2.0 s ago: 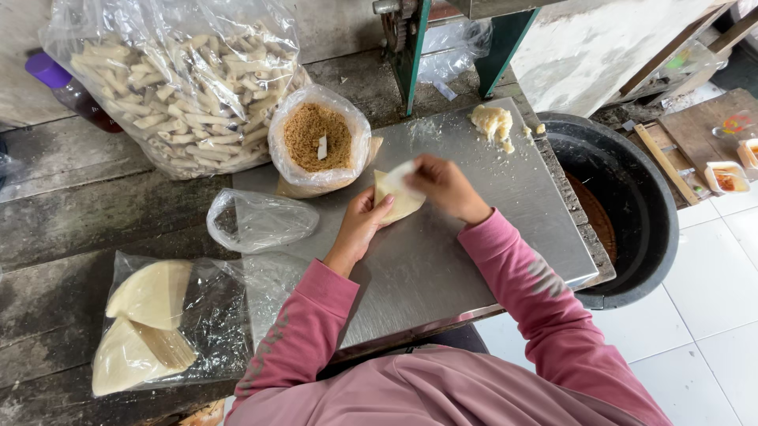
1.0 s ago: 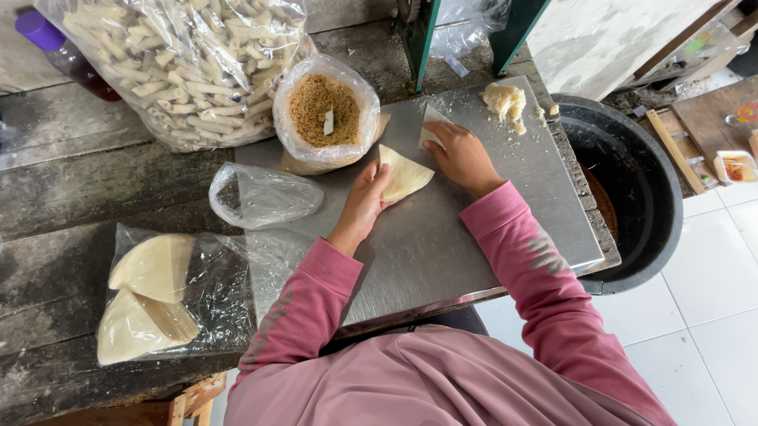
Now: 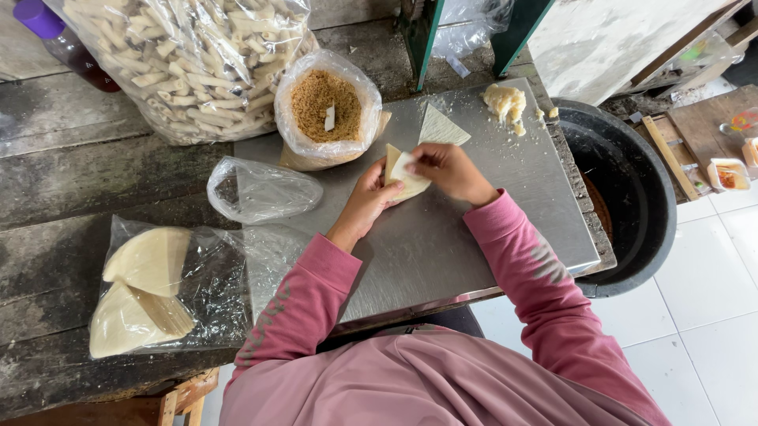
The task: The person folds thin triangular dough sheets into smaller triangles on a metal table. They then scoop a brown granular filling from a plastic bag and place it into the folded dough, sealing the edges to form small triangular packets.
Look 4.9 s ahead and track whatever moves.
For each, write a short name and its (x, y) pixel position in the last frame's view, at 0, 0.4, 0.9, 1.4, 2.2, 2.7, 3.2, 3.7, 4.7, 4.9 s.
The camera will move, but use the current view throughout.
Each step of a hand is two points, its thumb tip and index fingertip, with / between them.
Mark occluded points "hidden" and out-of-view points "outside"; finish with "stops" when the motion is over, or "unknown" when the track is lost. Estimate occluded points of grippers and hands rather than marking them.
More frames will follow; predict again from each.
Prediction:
thin triangular dough sheet: (406, 169) (456, 114) (469, 112) (437, 127) (444, 130) (444, 130) hidden hidden hidden hidden
thin triangular dough sheet: hidden hidden hidden hidden hidden (403, 172) (443, 133) (436, 127) (445, 133) (445, 133)
left hand: (402, 184)/(397, 157) (397, 179)/(404, 159) (394, 176)/(401, 159) (393, 176)/(399, 159) (398, 183)/(405, 155) (400, 181)/(398, 150) (396, 174)/(397, 154) (395, 173)/(397, 155) (376, 159)/(396, 156) (380, 161)/(399, 154)
right hand: (413, 168)/(411, 166) (462, 112)/(458, 102) (482, 104)/(477, 100) (442, 138)/(436, 131) (409, 194)/(404, 172) (409, 171)/(405, 167) (455, 125)/(452, 118) (446, 143)/(434, 136) (404, 197)/(397, 177) (407, 194)/(399, 177)

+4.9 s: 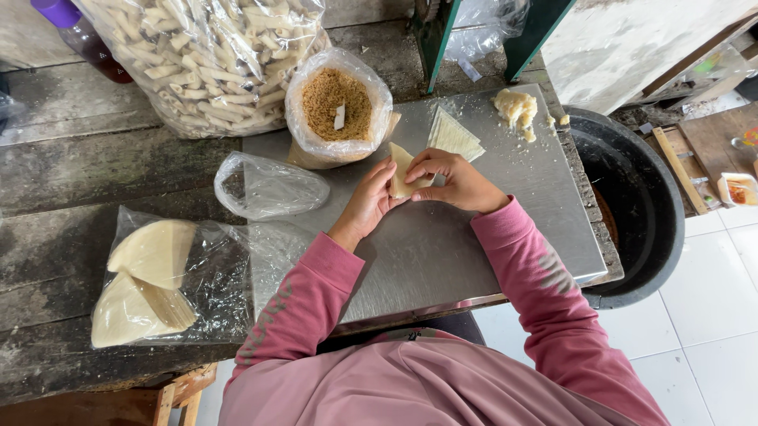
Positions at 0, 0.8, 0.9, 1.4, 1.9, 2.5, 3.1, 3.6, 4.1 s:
thin triangular dough sheet: hidden (456, 134) (487, 117) (471, 130) (453, 135) (454, 135) (461, 137) stops
left hand: (390, 163)/(408, 157) (402, 175)/(402, 155) (403, 176)/(403, 155) (402, 175)/(404, 155) (402, 176)/(403, 155) (402, 176)/(404, 156) (397, 173)/(407, 153) (411, 183)/(407, 157) (414, 179)/(408, 153)
right hand: (415, 197)/(408, 180) (473, 125)/(472, 117) (485, 117)/(483, 111) (494, 120)/(492, 112) (457, 156)/(452, 151) (454, 164)/(448, 158) (419, 186)/(416, 177) (422, 181)/(421, 177) (426, 172)/(423, 168)

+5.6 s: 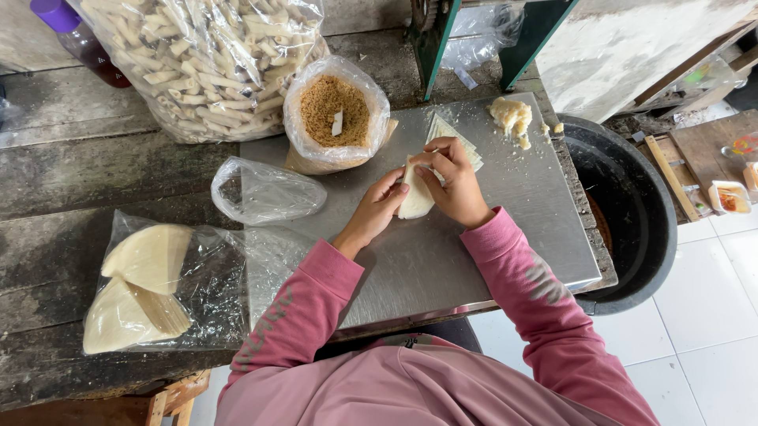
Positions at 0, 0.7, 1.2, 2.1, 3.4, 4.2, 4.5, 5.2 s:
stack of triangular dough sheets: (415, 193) (406, 178) (403, 176) (406, 179) (408, 184) stops
thin triangular dough sheet: hidden (465, 152) (449, 173) (453, 162) (460, 150) hidden hidden hidden
left hand: (409, 185)/(417, 172) (392, 175)/(397, 164) (390, 173)/(393, 156) (394, 175)/(396, 160) (412, 191)/(408, 166) (401, 182)/(402, 166) (402, 181)/(404, 167) (396, 173)/(412, 169)
right hand: (419, 170)/(414, 161) (479, 130)/(482, 128) (452, 158)/(448, 146) (464, 155)/(468, 146) (423, 189)/(420, 180) (467, 172)/(457, 163) (464, 181)/(454, 175) (430, 211)/(425, 189)

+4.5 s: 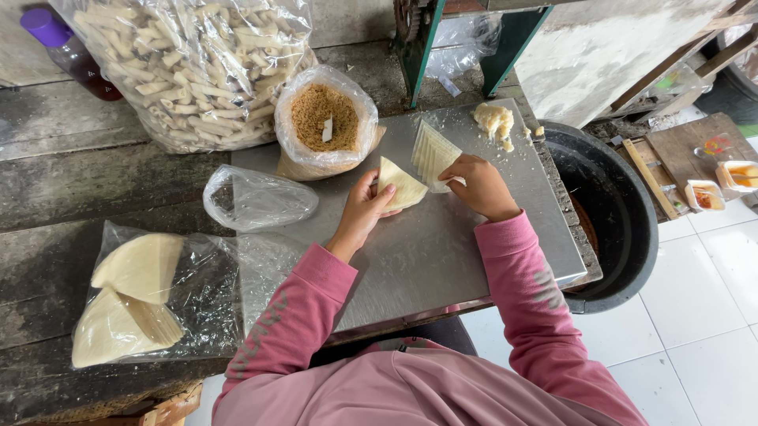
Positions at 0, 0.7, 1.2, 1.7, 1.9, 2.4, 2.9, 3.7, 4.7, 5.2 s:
stack of triangular dough sheets: (400, 186) (401, 187) (405, 187) (398, 192) (396, 198) (401, 196) (396, 193) (400, 195) (412, 202) (413, 200)
thin triangular dough sheet: hidden hidden (409, 192) (396, 193) (399, 192) (487, 150) (444, 186) (444, 186) hidden hidden
left hand: (392, 185)/(393, 172) (385, 177)/(401, 174) (410, 203)/(403, 175) (402, 200)/(394, 178) (398, 196)/(396, 180) (395, 194)/(395, 182) (391, 192)/(393, 181) (393, 193)/(394, 182) (405, 208)/(417, 184) (415, 220)/(417, 183)
right hand: (452, 184)/(442, 178) (420, 213)/(414, 191) (420, 190)/(417, 186) (408, 194)/(408, 189) (403, 207)/(401, 199) (491, 141)/(488, 142) (451, 190)/(445, 186) (455, 204)/(447, 198) (424, 226)/(418, 217) (425, 228)/(418, 217)

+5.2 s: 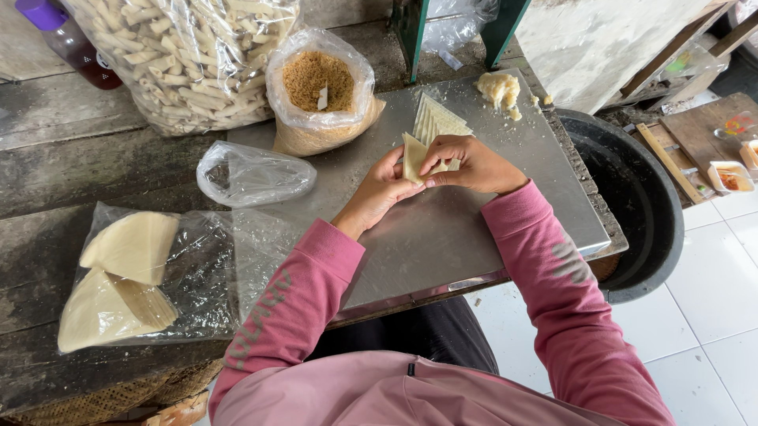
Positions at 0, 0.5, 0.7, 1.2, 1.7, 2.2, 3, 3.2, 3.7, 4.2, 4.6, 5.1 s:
stack of triangular dough sheets: (415, 160) (415, 161) (415, 158) (423, 161) (425, 166) (428, 164) (425, 171) (425, 171) (408, 162) (391, 152) (397, 154) (399, 156)
thin triangular dough sheet: hidden hidden hidden hidden hidden hidden hidden hidden hidden (439, 171) (455, 155) (452, 161)
left hand: (418, 182)/(418, 145) (421, 189)/(418, 144) (423, 182)/(419, 145) (424, 179)/(417, 143) (426, 181)/(419, 143) (426, 183)/(423, 147) (428, 187)/(424, 147) (427, 186)/(422, 147) (397, 152)/(404, 145) (380, 149)/(381, 141) (384, 150)/(385, 140) (388, 152)/(387, 143)
right hand: (429, 187)/(421, 175) (428, 179)/(423, 175) (428, 178)/(423, 173) (429, 154)/(426, 136) (430, 151)/(432, 143) (429, 146)/(429, 136) (425, 153)/(431, 148) (428, 153)/(426, 147) (423, 167)/(418, 160) (456, 151)/(454, 146) (468, 144)/(464, 137) (453, 154)/(451, 136)

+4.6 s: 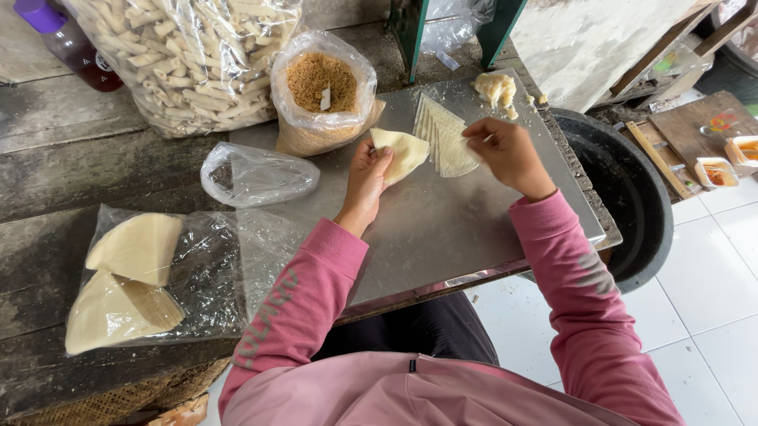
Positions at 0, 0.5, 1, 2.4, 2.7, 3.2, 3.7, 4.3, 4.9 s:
stack of triangular dough sheets: (400, 153) (402, 155) (406, 157) (415, 160) (411, 152) (404, 145) (406, 146) (421, 159) (423, 167)
thin triangular dough sheet: hidden hidden hidden (420, 157) (483, 122) (461, 160) (463, 162) (476, 156) (476, 156)
left hand: (388, 149)/(388, 140) (392, 151)/(390, 142) (396, 153)/(394, 144) (414, 174)/(410, 142) (402, 167)/(402, 140) (396, 161)/(392, 133) (398, 161)/(394, 132) (418, 176)/(419, 147) (418, 183)/(421, 150)
right hand: (471, 143)/(466, 136) (455, 152)/(454, 134) (456, 149)/(459, 134) (434, 162)/(430, 160) (496, 116)/(489, 108) (483, 169)/(466, 163) (474, 183)/(458, 177) (428, 193)/(418, 172) (436, 186)/(428, 173)

